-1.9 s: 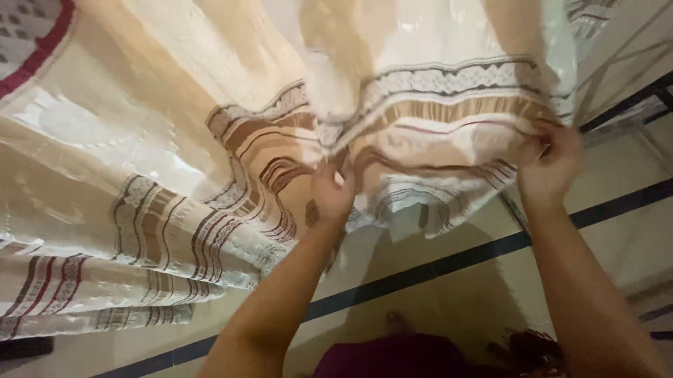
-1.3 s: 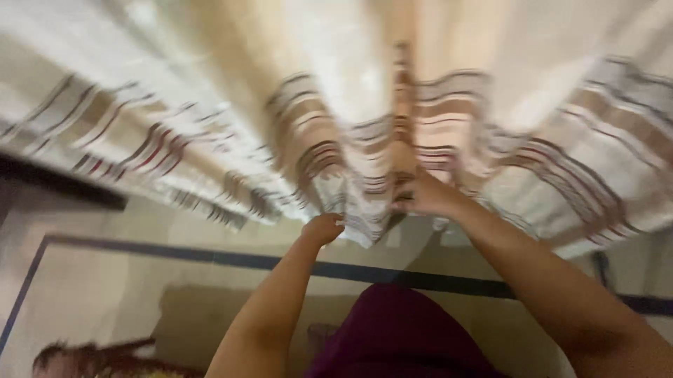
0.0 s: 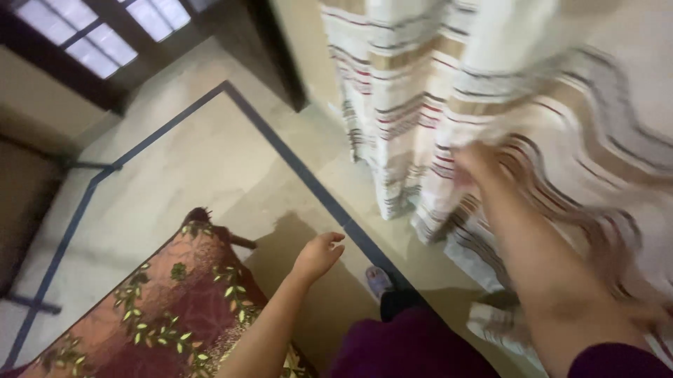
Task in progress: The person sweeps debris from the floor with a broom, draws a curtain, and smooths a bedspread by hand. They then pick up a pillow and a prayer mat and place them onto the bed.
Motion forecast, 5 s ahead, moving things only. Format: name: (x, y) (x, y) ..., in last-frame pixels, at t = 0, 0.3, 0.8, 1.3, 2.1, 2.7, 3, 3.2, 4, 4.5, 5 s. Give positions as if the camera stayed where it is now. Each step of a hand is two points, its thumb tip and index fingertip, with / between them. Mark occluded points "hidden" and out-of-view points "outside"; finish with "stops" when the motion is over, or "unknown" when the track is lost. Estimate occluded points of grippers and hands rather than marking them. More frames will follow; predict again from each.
white striped curtain: (500, 126) outside stops
left hand: (341, 249)/(340, 238) (302, 206)/(299, 199) (182, 218)/(180, 218) (78, 220)/(71, 227) outside outside outside outside outside outside outside
right hand: (434, 154)/(453, 158) (348, 198)/(353, 178) (195, 177)/(184, 169) (97, 167)/(80, 172) outside outside outside outside outside outside outside

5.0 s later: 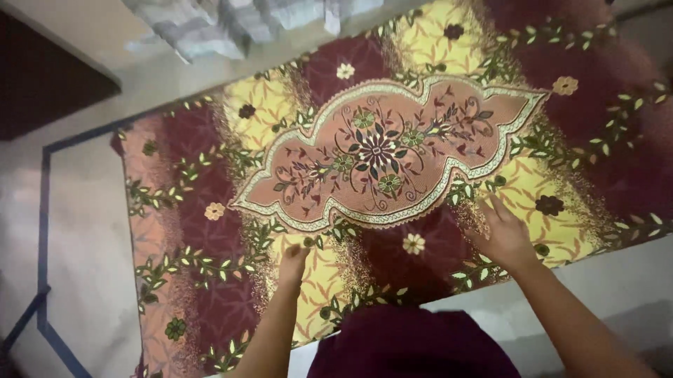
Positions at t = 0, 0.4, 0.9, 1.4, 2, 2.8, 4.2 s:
cot with maroon and yellow floral bedspread: (376, 150) (376, 150) (382, 152) (377, 165) (379, 166) (378, 181) (376, 144)
left hand: (309, 251)/(300, 244) (322, 296)/(310, 298) (351, 300)/(356, 297) (349, 301)/(341, 302) (347, 304)/(343, 299) (343, 302)/(343, 299) outside
right hand: (467, 233)/(481, 202) (461, 238)/(466, 207) (517, 273)/(556, 291) (492, 263)/(486, 261) (495, 261)/(491, 262) (488, 254)/(484, 255) outside

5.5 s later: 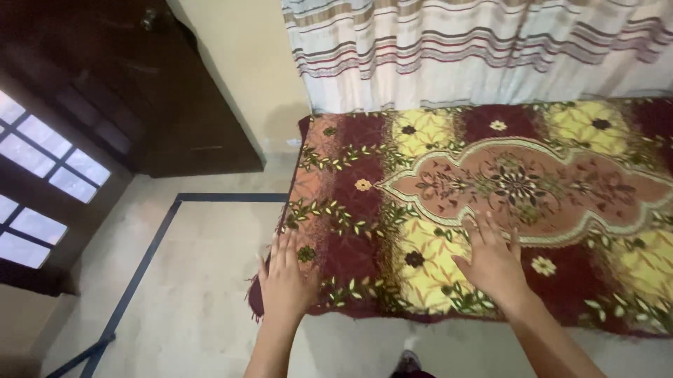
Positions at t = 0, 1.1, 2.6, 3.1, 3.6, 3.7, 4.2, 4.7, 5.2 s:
left hand: (315, 267)/(288, 230) (294, 147)/(297, 118) (303, 155)/(310, 126) (313, 180)/(329, 146) (376, 272)/(409, 238) (407, 311)/(450, 278) outside outside outside
right hand: (451, 255)/(463, 215) (356, 200)/(386, 178) (351, 186)/(377, 161) (355, 228)/(389, 205) outside outside outside outside unknown

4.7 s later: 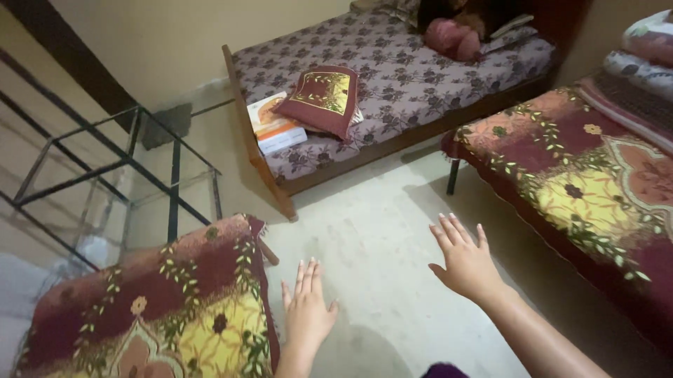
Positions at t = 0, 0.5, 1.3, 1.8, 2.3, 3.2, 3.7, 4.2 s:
maroon fringed pillow with leaf pattern: (321, 98) (321, 98) (321, 98) (341, 75) (367, 77) (367, 74) (320, 57) (317, 208)
cream pillow with pink damask pattern: hidden hidden (291, 72) (291, 72) (332, 110) (333, 88) (309, 75) (359, 103)
left hand: (336, 303)/(315, 261) (313, 172)/(298, 147) (291, 119)/(283, 133) (347, 66)/(348, 73) (320, 131)/(313, 134) (318, 95)/(315, 107) (305, 70)/(302, 70) (368, 191)/(364, 195)
right hand: (433, 268)/(431, 225) (374, 155)/(372, 128) (334, 100)/(333, 84) (336, 60)/(345, 62) (364, 62)/(368, 52) (363, 57)/(368, 50) (309, 48)/(300, 42) (316, 211)/(301, 225)

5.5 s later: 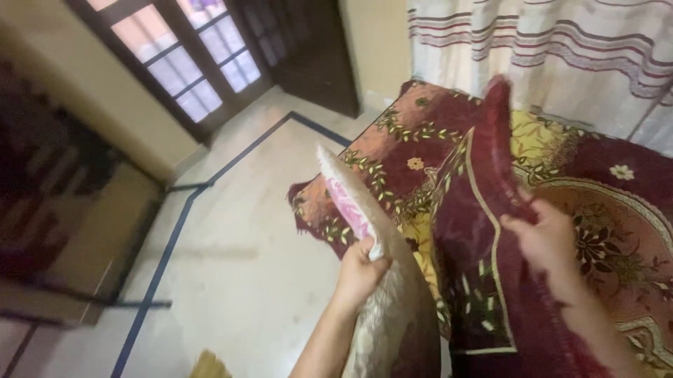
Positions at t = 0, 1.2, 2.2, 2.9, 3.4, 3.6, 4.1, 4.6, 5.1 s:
maroon fringed pillow with leaf pattern: (494, 252) (381, 106) (382, 152) (377, 156) (365, 152) (353, 135) (343, 141) (333, 115) (349, 123)
cream pillow with pink damask pattern: (384, 268) (364, 110) hidden (383, 130) stops
left hand: (388, 260)/(390, 257) (356, 146)/(368, 160) (339, 164)/(331, 156) (393, 164)/(390, 166) (355, 169)/(352, 172) (364, 113)/(362, 125) (343, 113)/(345, 128) (315, 58)/(321, 69) (337, 64)/(345, 77)
right hand: (503, 224)/(512, 193) (375, 87)/(387, 75) (406, 160)/(423, 171) (417, 159)/(424, 169) (425, 120)/(442, 131) (380, 112)/(396, 100) (374, 133)/(375, 134) (371, 75)/(386, 79) (385, 75)/(395, 89)

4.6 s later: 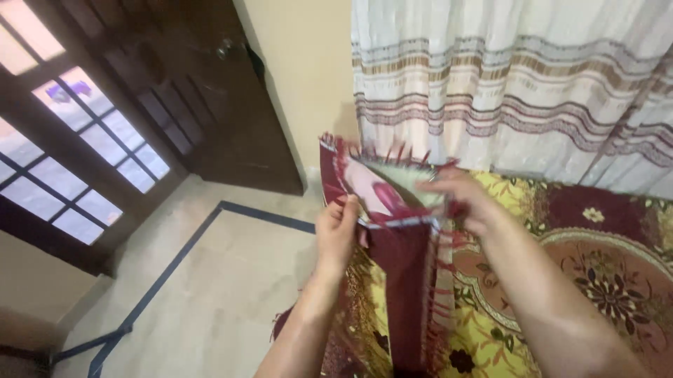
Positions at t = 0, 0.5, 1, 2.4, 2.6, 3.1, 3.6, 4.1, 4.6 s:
maroon fringed pillow with leaf pattern: (389, 262) (435, 280) (465, 295) (482, 347) (502, 342) (496, 345) (442, 237) (425, 242) (415, 248)
left hand: (362, 202)/(373, 214) (414, 214)/(424, 227) (457, 219)/(460, 238) (443, 242)/(444, 244) (453, 238)/(453, 237) (442, 235)/(434, 247) (390, 153)/(387, 155) (379, 286)/(367, 286) (359, 304)/(354, 304)
right hand: (415, 199)/(423, 195) (456, 206)/(461, 216) (481, 208)/(480, 222) (555, 321)/(553, 315) (606, 322)/(595, 307) (653, 321)/(640, 307) (530, 146)/(544, 136) (465, 292)/(480, 289) (473, 331)/(488, 340)

